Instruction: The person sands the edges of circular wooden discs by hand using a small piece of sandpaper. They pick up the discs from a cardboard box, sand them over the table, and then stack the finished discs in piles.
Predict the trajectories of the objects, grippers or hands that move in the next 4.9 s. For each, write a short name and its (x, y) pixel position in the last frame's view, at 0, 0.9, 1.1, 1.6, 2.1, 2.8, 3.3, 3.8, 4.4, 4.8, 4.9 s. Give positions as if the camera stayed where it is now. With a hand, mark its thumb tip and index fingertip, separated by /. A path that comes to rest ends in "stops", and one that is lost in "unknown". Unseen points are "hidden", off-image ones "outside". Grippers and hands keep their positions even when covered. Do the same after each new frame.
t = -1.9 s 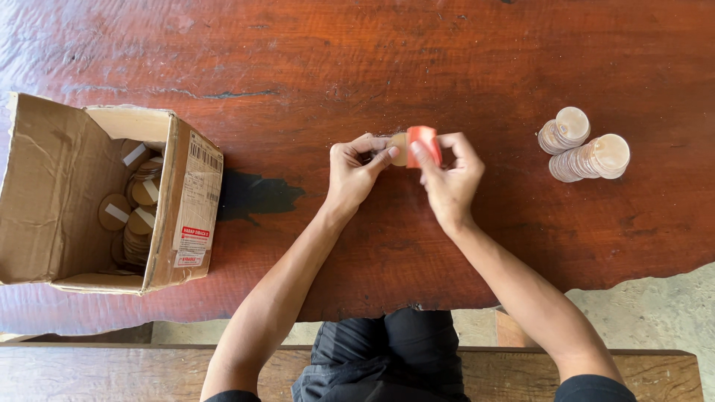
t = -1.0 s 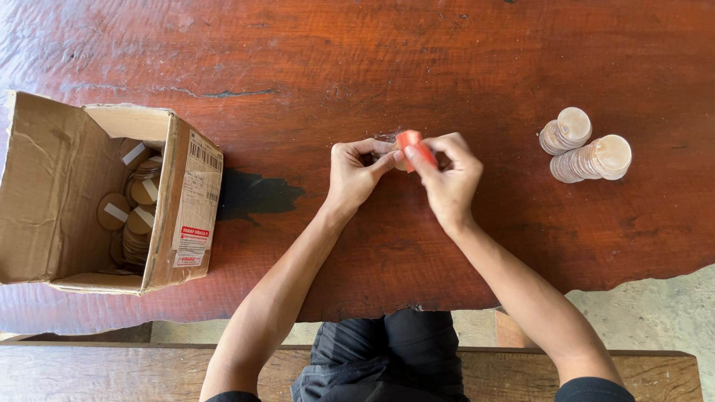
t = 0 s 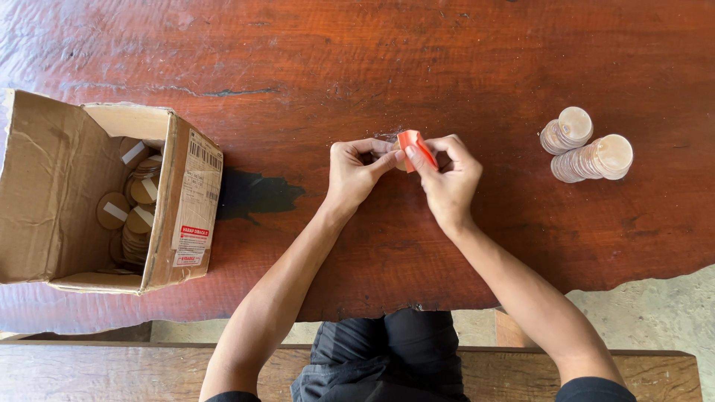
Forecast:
folded orange-red sandpaper: (416, 148) (415, 146) (427, 137) (416, 144) (412, 149) (421, 141) (409, 151) (416, 145) (416, 145) (414, 147) (407, 158)
round wooden disc: (407, 154) (408, 156) (408, 156) (407, 157) (407, 159) (407, 158) (406, 162) (408, 163) (409, 165) (407, 167) (405, 171)
left hand: (404, 152)/(400, 148) (407, 154)/(403, 150) (407, 155)/(401, 150) (406, 156)/(402, 152) (407, 157)/(403, 153) (405, 155)/(401, 152) (405, 162)/(400, 158) (408, 162)/(403, 158) (406, 165)/(400, 158) stops
right hand: (411, 143)/(422, 144) (411, 145)/(422, 144) (425, 135)/(434, 135) (412, 144)/(420, 144) (404, 146)/(413, 145) (415, 140)/(424, 139) (399, 150)/(407, 146) (406, 144)/(414, 138) (407, 143)/(414, 139) (402, 145)/(409, 140) (398, 153)/(403, 150)

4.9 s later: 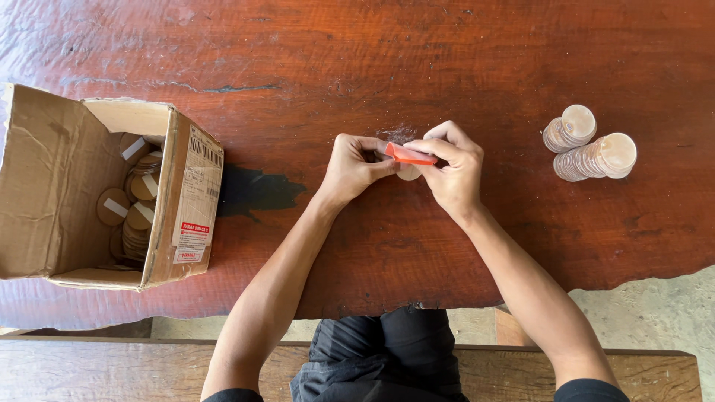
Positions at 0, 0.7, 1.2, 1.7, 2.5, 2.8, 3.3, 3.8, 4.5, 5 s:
folded orange-red sandpaper: (410, 154) (414, 148) (406, 156) (413, 146) (409, 150) (405, 152) (379, 139) (357, 147) (330, 157) (351, 159)
round wooden disc: (408, 168) (409, 166) (407, 170) (409, 166) (409, 168) (407, 169) (345, 144) (376, 100) (460, 103) (670, 202)
left hand: (409, 166)/(402, 159) (408, 165)/(401, 158) (412, 168)/(402, 162) (410, 166)/(401, 159) (410, 166)/(403, 159) (408, 166)/(400, 160) (335, 146)/(336, 147) (365, 106)/(364, 98) (441, 95)/(442, 97) (288, 169)/(307, 155)
right hand: (401, 150)/(406, 146) (404, 145)/(409, 140) (401, 149)/(401, 147) (408, 142)/(410, 138) (406, 144)/(407, 142) (403, 147)/(404, 143) (376, 139)/(381, 140) (350, 155)/(354, 159) (331, 158)/(336, 159) (350, 160)/(357, 161)

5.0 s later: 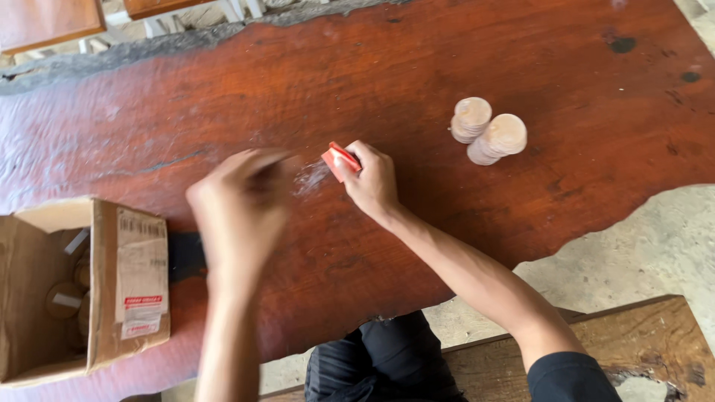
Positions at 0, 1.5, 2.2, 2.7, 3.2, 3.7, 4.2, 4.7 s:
folded orange-red sandpaper: (340, 160) (487, 170) (491, 170) (489, 171) (457, 152) (421, 153) (395, 163) (397, 161)
round wooden disc: hidden (229, 128) (229, 118) (219, 113) (414, 155) (385, 149) (371, 151) (370, 151)
left hand: (273, 169)/(292, 155) (229, 141)/(201, 121) (225, 142)/(235, 114) (239, 127)/(199, 100) (418, 166)/(413, 161) (382, 156)/(382, 147) (367, 157)/(368, 161) (367, 158)/(366, 161)
right hand: (339, 161)/(346, 162) (487, 169)/(491, 171) (491, 168)/(494, 171) (491, 170)/(493, 184) (453, 148)/(458, 151) (413, 155)/(442, 125) (388, 154)/(406, 141) (388, 153)/(397, 157)

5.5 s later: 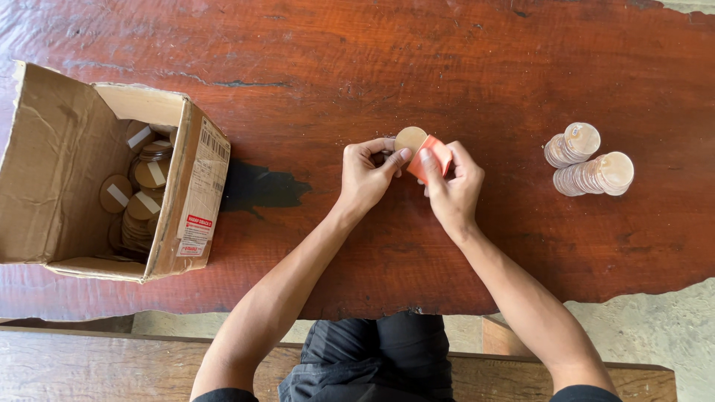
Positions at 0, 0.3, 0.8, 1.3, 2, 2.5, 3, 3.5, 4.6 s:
folded orange-red sandpaper: (430, 159) (423, 163) (428, 158) (441, 151) (426, 160) (442, 148) (434, 152) (423, 160) (440, 150)

